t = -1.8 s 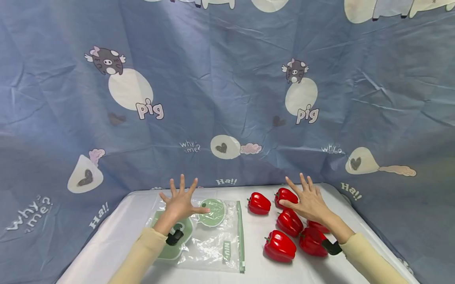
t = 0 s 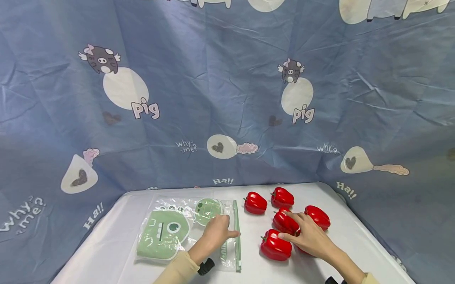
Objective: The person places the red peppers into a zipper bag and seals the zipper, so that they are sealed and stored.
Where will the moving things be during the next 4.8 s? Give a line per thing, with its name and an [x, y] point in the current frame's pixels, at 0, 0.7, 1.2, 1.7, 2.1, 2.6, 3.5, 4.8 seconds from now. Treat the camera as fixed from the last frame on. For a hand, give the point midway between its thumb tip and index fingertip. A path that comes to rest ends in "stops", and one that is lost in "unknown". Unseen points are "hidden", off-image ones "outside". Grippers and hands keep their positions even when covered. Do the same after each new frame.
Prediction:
clear zipper bag with green dinosaur print: [191, 233] [191, 233] [190, 233] [186, 230] [185, 226] [185, 223] stops
red bell pepper: [276, 245] [276, 245] [276, 245] [277, 245] [277, 245] [275, 244] [271, 239] [248, 223]
left hand: [230, 232] [233, 242] [231, 244] [224, 239] [222, 230] [217, 226] [216, 227] [218, 229]
right hand: [278, 223] [274, 238] [273, 245] [275, 245] [275, 245] [275, 246] [270, 240] [248, 222]

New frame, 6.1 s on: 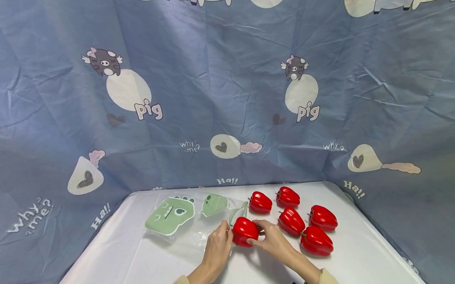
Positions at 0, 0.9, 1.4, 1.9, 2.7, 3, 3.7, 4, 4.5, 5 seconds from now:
clear zipper bag with green dinosaur print: [198, 223] [201, 225] [200, 227] [198, 228] [194, 231] stops
red bell pepper: [245, 232] [242, 238] [240, 239] [235, 238] [228, 238] stops
right hand: [245, 231] [243, 236] [243, 236] [237, 235] [232, 236] [231, 237] [238, 233] [243, 230] [255, 227] [270, 223]

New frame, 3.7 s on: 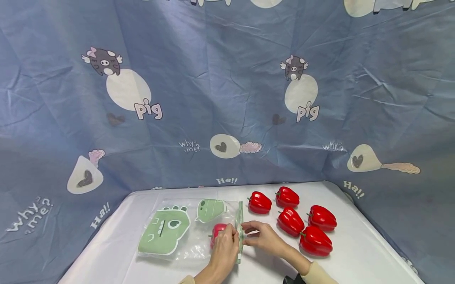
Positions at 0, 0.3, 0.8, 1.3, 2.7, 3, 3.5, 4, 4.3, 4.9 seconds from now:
red bell pepper: [316, 241] [316, 241] [316, 241] [316, 241] [316, 241] [316, 241] [315, 241] [314, 242] [313, 242] [308, 236]
right hand: [237, 233] [242, 230] [255, 226] [269, 223] [312, 230] [313, 232] [316, 239] [316, 241] [314, 240] [309, 234]

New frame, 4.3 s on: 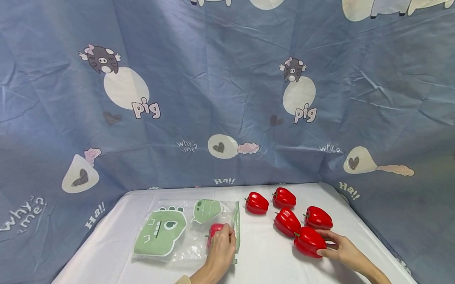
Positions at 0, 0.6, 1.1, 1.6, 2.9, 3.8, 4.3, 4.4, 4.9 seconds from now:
red bell pepper: [310, 242] [305, 237] [289, 229] [276, 225] [252, 235] [245, 238] [242, 237] [240, 238] [234, 238]
right hand: [311, 241] [305, 235] [290, 227] [277, 222] [251, 233] [245, 235] [242, 236] [240, 236] [234, 236]

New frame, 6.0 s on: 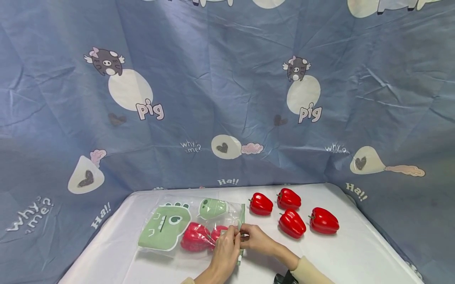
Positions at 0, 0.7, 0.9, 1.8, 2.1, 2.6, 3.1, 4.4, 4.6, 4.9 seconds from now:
right hand: [229, 240] [237, 235] [242, 232] [266, 224] [277, 218] [290, 213] [290, 218] stops

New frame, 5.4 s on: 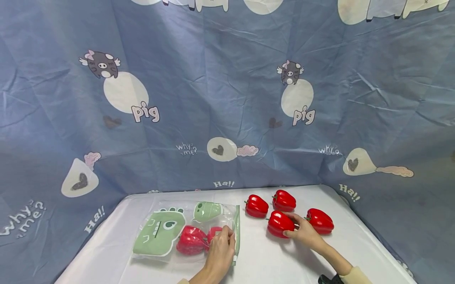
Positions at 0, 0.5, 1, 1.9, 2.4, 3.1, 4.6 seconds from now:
red bell pepper: [281, 225] [265, 228] [252, 232] [246, 238] [242, 238] [234, 241] [221, 241]
right hand: [279, 223] [263, 225] [250, 228] [244, 234] [243, 234] [234, 237] [225, 242]

